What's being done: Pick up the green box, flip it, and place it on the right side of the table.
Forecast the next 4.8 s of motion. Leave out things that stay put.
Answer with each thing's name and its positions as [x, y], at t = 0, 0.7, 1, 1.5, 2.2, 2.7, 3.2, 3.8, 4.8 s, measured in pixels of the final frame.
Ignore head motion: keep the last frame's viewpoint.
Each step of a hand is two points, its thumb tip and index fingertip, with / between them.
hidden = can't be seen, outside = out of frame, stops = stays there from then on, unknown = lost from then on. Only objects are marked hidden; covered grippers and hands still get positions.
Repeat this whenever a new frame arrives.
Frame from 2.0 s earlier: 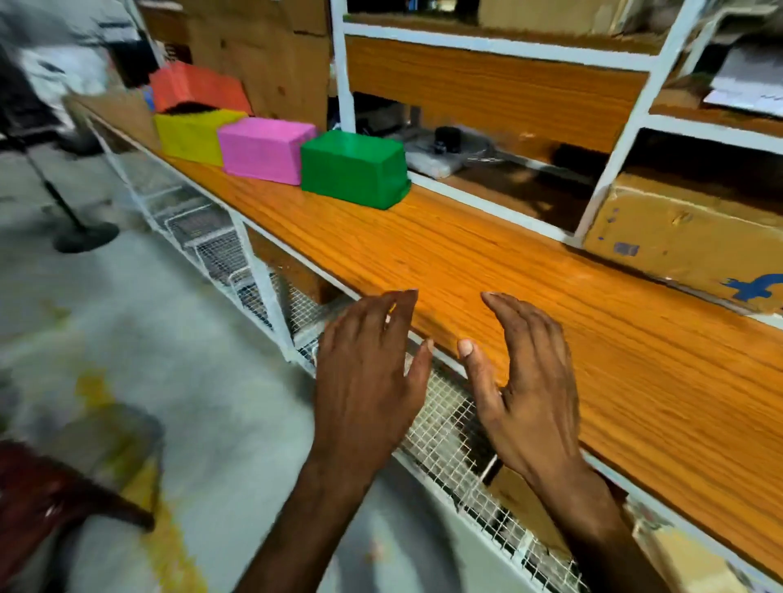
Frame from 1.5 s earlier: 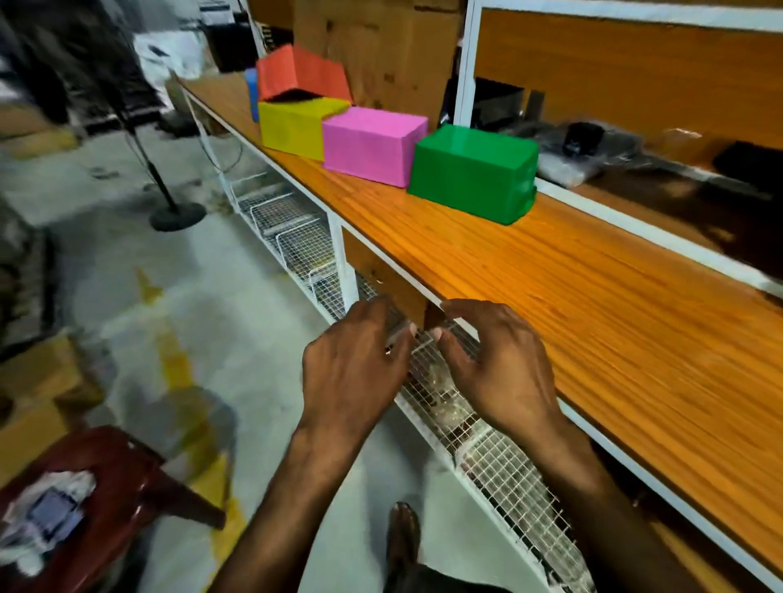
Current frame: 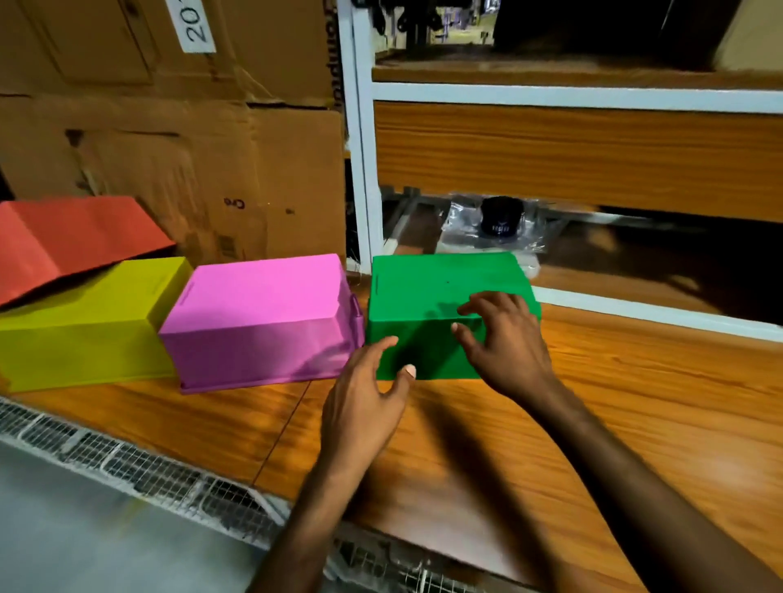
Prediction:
green plastic box: [447, 313] [449, 312] [446, 311] [473, 343] [573, 317] [768, 408] outside outside hidden
left hand: [410, 360]/[395, 329] [404, 300]/[379, 283] [449, 316]/[440, 340] [448, 312]/[421, 310] [537, 358]/[499, 307] [743, 410]/[757, 386] outside unknown
right hand: [458, 323]/[464, 311] [473, 275]/[489, 270] [444, 260]/[446, 247] [508, 281]/[517, 298] [640, 370]/[639, 347] outside outside unknown

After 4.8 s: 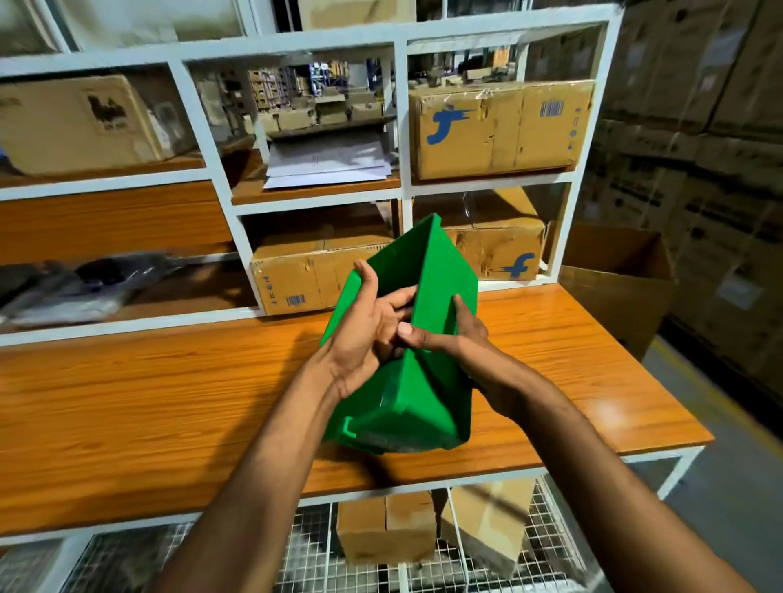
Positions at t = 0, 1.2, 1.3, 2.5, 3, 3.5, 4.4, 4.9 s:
green plastic box: [406, 342] [427, 299] [434, 306] [452, 339] [455, 338] [453, 335] [461, 317] [461, 317]
left hand: [362, 261]/[432, 292] [452, 297]/[428, 248] [438, 280]/[415, 241] [423, 321]/[415, 310] [421, 326]/[413, 314] [423, 322]/[412, 312] [384, 452]/[360, 418] outside
right hand: [401, 332]/[447, 294] [471, 345]/[461, 346] [478, 349]/[469, 345] [520, 326]/[516, 296] [521, 331]/[517, 294] [518, 330]/[509, 296] [453, 438]/[449, 410] outside/[157, 555]

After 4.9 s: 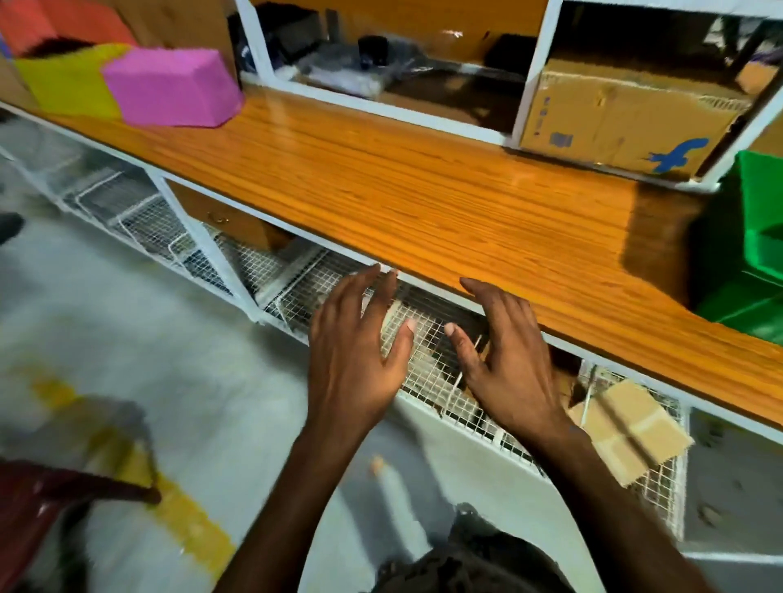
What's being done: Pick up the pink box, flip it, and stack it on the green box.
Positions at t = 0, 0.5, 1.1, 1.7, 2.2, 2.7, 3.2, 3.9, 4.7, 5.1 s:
pink plastic box: [171, 88] [171, 88] [171, 88] [171, 88] [171, 88] [173, 84] [180, 99] [159, 87] [121, 30] [128, 11]
left hand: [404, 325]/[388, 274] [259, 208]/[244, 181] [116, 138]/[114, 136] [62, 87]/[65, 89] [94, 66]/[94, 61] [138, 74]/[130, 72] [133, 67]/[137, 73] [108, 58]/[113, 52] [50, 13]/[76, 18] [78, 16]/[73, 0]
right hand: [453, 326]/[466, 282] [295, 209]/[304, 176] [160, 154]/[171, 133] [106, 99]/[119, 84] [130, 63]/[135, 57] [157, 49]/[179, 53] [186, 59]/[199, 67] [152, 46]/[175, 52] outside/[142, 28] outside/[157, 9]

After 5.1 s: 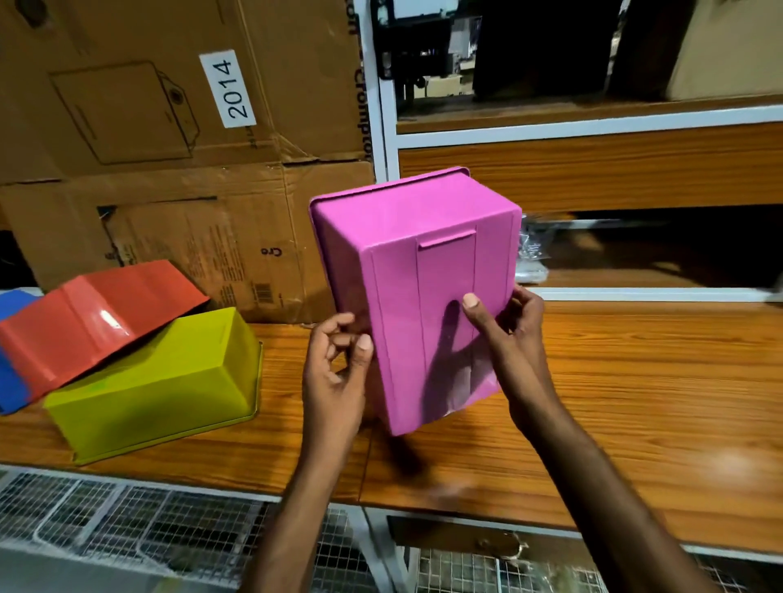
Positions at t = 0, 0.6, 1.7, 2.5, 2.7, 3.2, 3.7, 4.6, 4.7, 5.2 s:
pink plastic box: [418, 297] [547, 311] [739, 348] outside outside outside outside outside outside outside
left hand: [374, 339]/[358, 315] [490, 300]/[462, 280] [653, 352]/[612, 311] outside outside outside outside outside outside outside
right hand: [467, 300]/[502, 288] [630, 289]/[619, 252] outside outside outside outside outside outside outside outside

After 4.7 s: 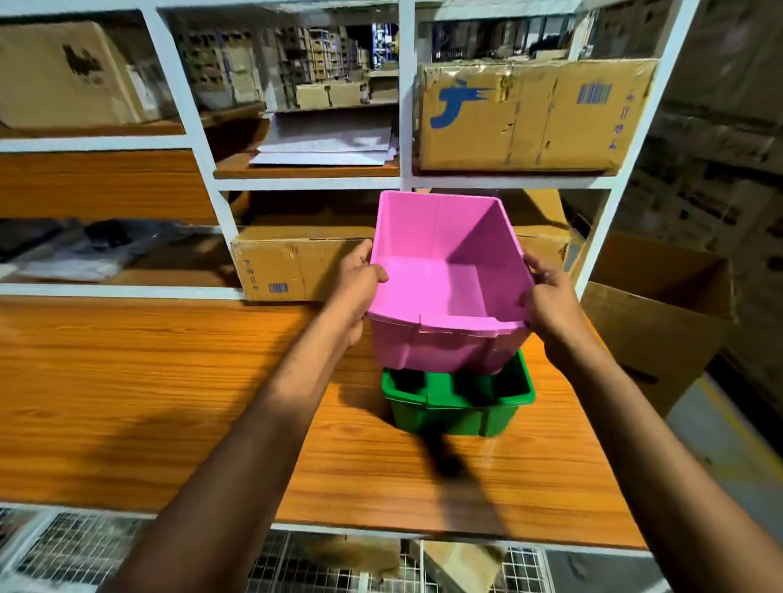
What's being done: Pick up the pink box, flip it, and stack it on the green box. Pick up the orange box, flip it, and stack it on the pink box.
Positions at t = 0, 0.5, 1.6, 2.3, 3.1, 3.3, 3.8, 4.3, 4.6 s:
pink plastic box: [449, 281] [461, 320] [454, 333] [403, 344] hidden hidden hidden hidden hidden
left hand: [378, 281]/[381, 246] [395, 321]/[393, 288] [395, 341]/[390, 314] [175, 391]/[167, 355] outside outside outside outside outside
right hand: [529, 306]/[505, 260] [527, 332]/[509, 300] [503, 361]/[511, 319] [235, 393]/[233, 370] outside outside outside outside outside

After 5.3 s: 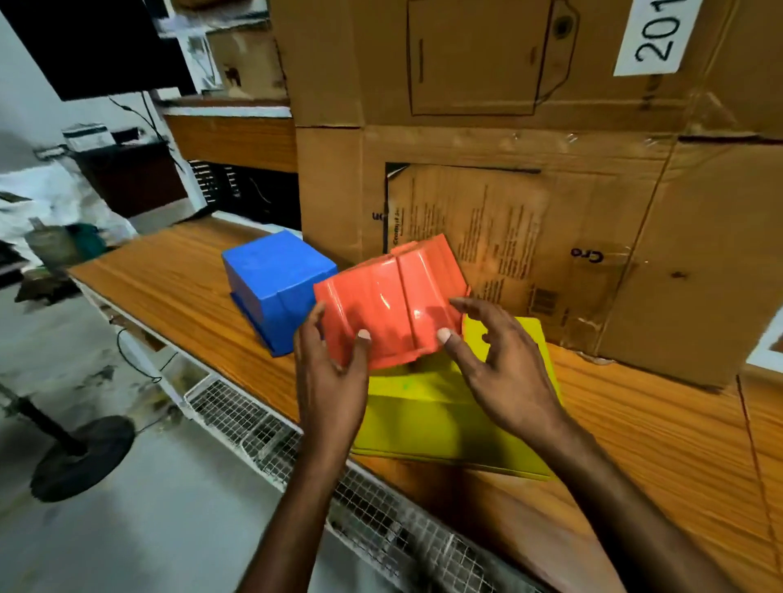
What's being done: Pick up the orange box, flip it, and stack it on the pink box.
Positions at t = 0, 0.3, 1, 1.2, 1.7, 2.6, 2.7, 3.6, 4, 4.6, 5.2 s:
orange plastic box: [394, 303] [400, 313] [429, 242] [455, 237] [551, 236] [728, 248] [757, 235] [717, 276] [749, 270] [747, 364] outside
left hand: [360, 330]/[322, 300] [321, 268]/[323, 280] [316, 222]/[325, 207] [339, 215]/[349, 206] [437, 209]/[449, 192] [650, 241]/[654, 217] [669, 247]/[646, 198] outside/[775, 231] [633, 281]/[591, 231] [743, 202]/[712, 244] outside
right hand: [441, 327]/[450, 299] [436, 256]/[441, 278] [445, 231]/[453, 198] [482, 237]/[497, 193] [640, 279]/[663, 214] outside outside [719, 396]/outside outside outside unknown

